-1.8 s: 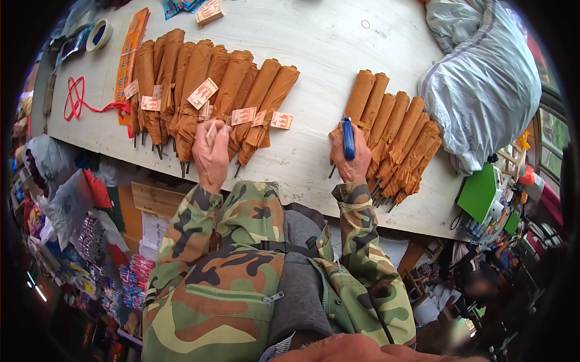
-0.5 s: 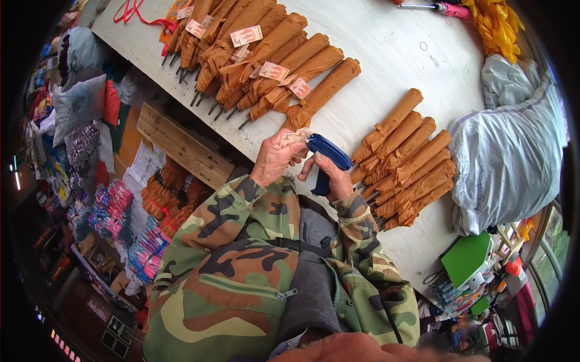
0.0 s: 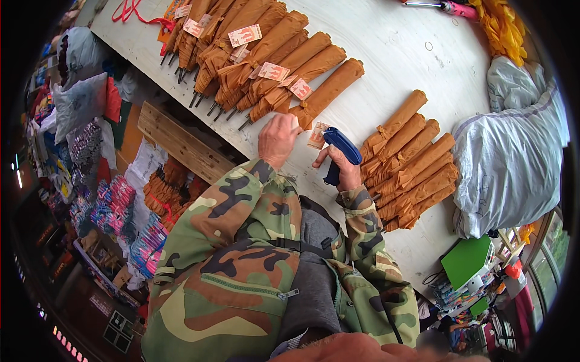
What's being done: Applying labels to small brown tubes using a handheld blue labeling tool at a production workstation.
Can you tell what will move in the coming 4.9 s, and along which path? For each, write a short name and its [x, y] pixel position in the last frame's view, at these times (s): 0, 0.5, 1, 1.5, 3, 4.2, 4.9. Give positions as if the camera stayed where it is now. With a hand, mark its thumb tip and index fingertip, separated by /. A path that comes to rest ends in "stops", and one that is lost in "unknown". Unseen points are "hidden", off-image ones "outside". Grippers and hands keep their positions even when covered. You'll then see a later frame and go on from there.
blue tagging gun: [342, 148] [349, 147] [352, 159] [345, 156] [337, 147] [358, 158] [352, 158]
folded brown umbrella: [324, 96] [331, 111] [336, 107] [339, 107] [334, 105] [323, 96] [316, 97]
red and white paper tag: [319, 135] [326, 132] [330, 144] [324, 144] hidden hidden hidden
left hand: [298, 128]/[291, 118] [300, 127]/[292, 117] [311, 133]/[308, 119] [317, 135]/[316, 116] [318, 125]/[313, 117] [302, 116]/[300, 111] [301, 133]/[290, 113]
right hand: [331, 146]/[323, 143] [341, 143]/[330, 145] [345, 159]/[335, 154] [336, 157]/[326, 157] [327, 144]/[320, 150] [350, 154]/[343, 164] [342, 155]/[334, 155]

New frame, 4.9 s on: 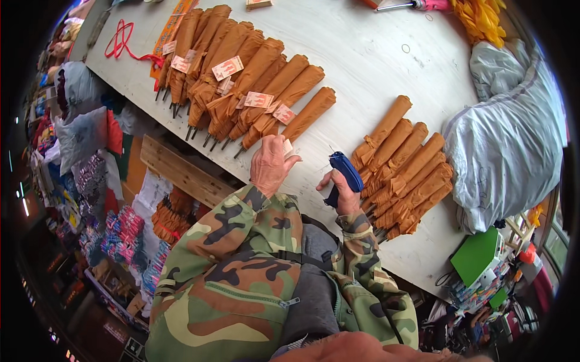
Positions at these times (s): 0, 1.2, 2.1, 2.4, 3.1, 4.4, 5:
blue tagging gun: [345, 173] [350, 167] [345, 163] [335, 165] [348, 163] [349, 166] [341, 162]
stack of paper tags: [286, 147] [237, 121] [225, 141] [267, 156] [312, 156] hidden hidden
folded brown umbrella: [305, 119] [275, 99] [262, 93] stops
folded brown umbrella: [382, 131] [382, 131] [382, 131] [382, 131] [382, 131] [332, 127] [335, 129]
left hand: [295, 155]/[282, 137] [242, 121]/[239, 113] [218, 123]/[230, 117] [271, 139]/[276, 137] [314, 146]/[320, 147] [297, 144]/[289, 132] [312, 135]/[310, 125]
right hand: [335, 171]/[329, 172] [341, 163]/[333, 168] [337, 160]/[327, 168] [326, 165]/[314, 176] [345, 159]/[328, 159] [341, 162]/[331, 163] [333, 159]/[324, 160]

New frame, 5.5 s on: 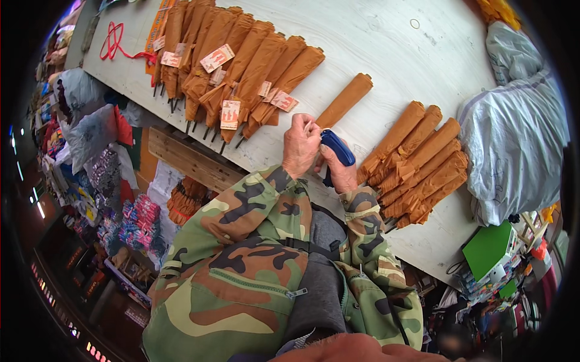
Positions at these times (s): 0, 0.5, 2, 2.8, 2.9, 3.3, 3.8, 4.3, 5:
blue tagging gun: [337, 148] [352, 154] [362, 161] [422, 175] [419, 173] [370, 160] [340, 159] [327, 152] [323, 151]
stack of paper tags: hidden hidden hidden [359, 165] [361, 164] [292, 150] hidden hidden hidden
folded brown umbrella: [339, 106] [300, 92] [300, 103] stops
folded brown umbrella: [391, 138] [391, 138] [391, 138] [392, 137] [392, 135] [333, 123] [319, 114] stops
red and white paper tag: [311, 127] [301, 116] [303, 122] stops
red and white paper tag: hidden hidden [342, 147] [410, 153] [406, 151] [351, 145] [317, 152] [305, 147] hidden
left hand: [317, 127]/[311, 120] [278, 110]/[271, 107] [329, 140]/[328, 140] [360, 176]/[357, 151] [362, 176]/[360, 152] [298, 160]/[292, 142] [302, 142]/[291, 122] [296, 137]/[290, 121] [300, 137]/[291, 132]
right hand: [324, 147]/[324, 138] [340, 151]/[336, 147] [352, 160]/[341, 149] [420, 169]/[403, 165] [419, 167]/[403, 162] [362, 157]/[353, 153] [331, 160]/[323, 155] [317, 154]/[311, 148] [309, 153]/[310, 144]

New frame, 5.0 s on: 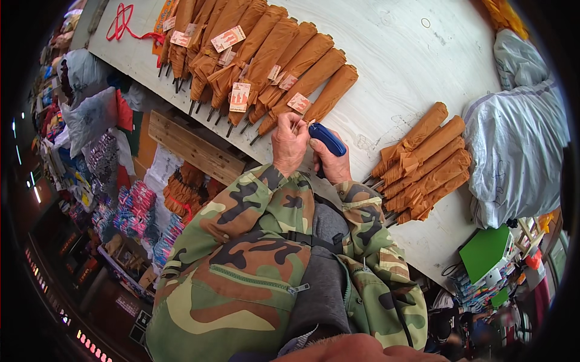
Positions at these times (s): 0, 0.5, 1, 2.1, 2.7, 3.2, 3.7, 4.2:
blue tagging gun: [327, 140] [358, 147] [345, 121] [353, 103] [354, 103] [353, 103] [353, 101] [359, 104]
stack of paper tags: hidden [255, 110] [245, 82] hidden hidden hidden hidden hidden
folded brown umbrella: [325, 101] [295, 73] stops
left hand: [304, 124]/[296, 120] [263, 110]/[253, 103] [258, 82]/[250, 66] outside outside outside outside unknown
right hand: [313, 141]/[314, 133] [348, 144]/[340, 130] [333, 118]/[322, 112] [343, 96]/[337, 91] [342, 97]/[336, 91] [341, 97]/[333, 91] [342, 95]/[333, 89] [348, 96]/[339, 92]

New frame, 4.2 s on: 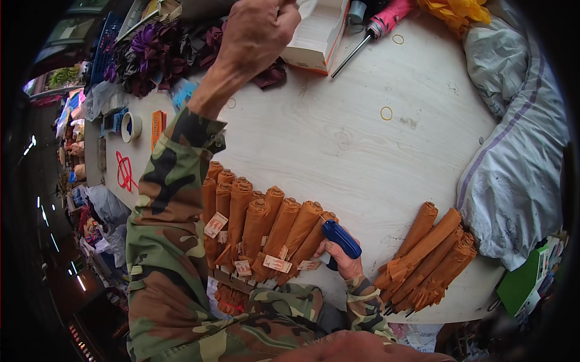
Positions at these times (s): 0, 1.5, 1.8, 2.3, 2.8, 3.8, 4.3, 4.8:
blue tagging gun: [341, 240] [325, 304] [320, 307] [328, 302] [349, 291] [419, 279] [402, 275] [367, 274]
folded brown umbrella: [421, 248] [421, 248] [421, 248] [421, 248] [421, 248] [419, 239] [373, 245] [329, 238]
clear plastic fastener strip: hidden [266, 306] [267, 308] [295, 285] [351, 278] [441, 254] [415, 249] hidden
red and white paper tag: hidden hidden hidden hidden hidden [406, 255] [384, 253] [347, 258]
left hand: [287, 9]/[284, 5] [282, 314]/[283, 300] [286, 317]/[287, 305] [296, 307]/[297, 289] [303, 283]/[310, 271] [387, 266]/[379, 249] [339, 270]/[338, 257] [318, 272]/[305, 260]
right hand: [325, 245]/[322, 229] [309, 304]/[315, 284] [305, 306]/[308, 287] [307, 308]/[313, 283] [335, 298]/[329, 279] [413, 276]/[399, 278] [394, 274]/[383, 275] [355, 276]/[350, 274]

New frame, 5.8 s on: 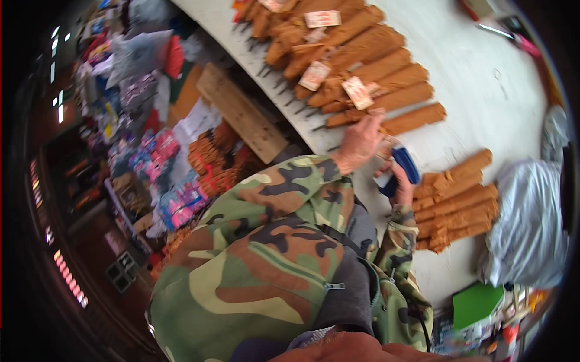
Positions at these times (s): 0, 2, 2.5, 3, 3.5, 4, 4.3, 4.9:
blue tagging gun: [404, 167] [417, 181] [438, 189] [417, 160] [410, 170] [416, 170] [437, 179] [410, 171]
stack of paper tags: hidden hidden hidden [359, 164] [381, 152] [369, 140] [362, 133] hidden
folded brown umbrella: [404, 122] [399, 97] [386, 104] stops
folded brown umbrella: [454, 175] [454, 175] [457, 174] [438, 137] [438, 137] [438, 137] [440, 137] [396, 131]
clear plastic fastener strip: hidden hidden [453, 166] [426, 132] [418, 135] [422, 139] [458, 156] [422, 137]
red and white paper tag: [387, 148] [379, 125] [384, 115] stops
red and white paper tag: hidden hidden hidden hidden [389, 141] [398, 147] [426, 156] [395, 151]
left hand: [382, 134]/[383, 116] [363, 113]/[361, 106] [314, 52]/[310, 46] [370, 156]/[375, 150] [391, 147]/[390, 147] [394, 155]/[393, 148] [397, 138]/[400, 125] [348, 145]/[348, 134]
right hand: [396, 164]/[384, 165] [406, 173]/[403, 166] [432, 176]/[445, 177] [405, 149]/[411, 147] [402, 166]/[391, 161] [411, 166]/[399, 158] [432, 171]/[421, 170] [403, 165]/[395, 158]

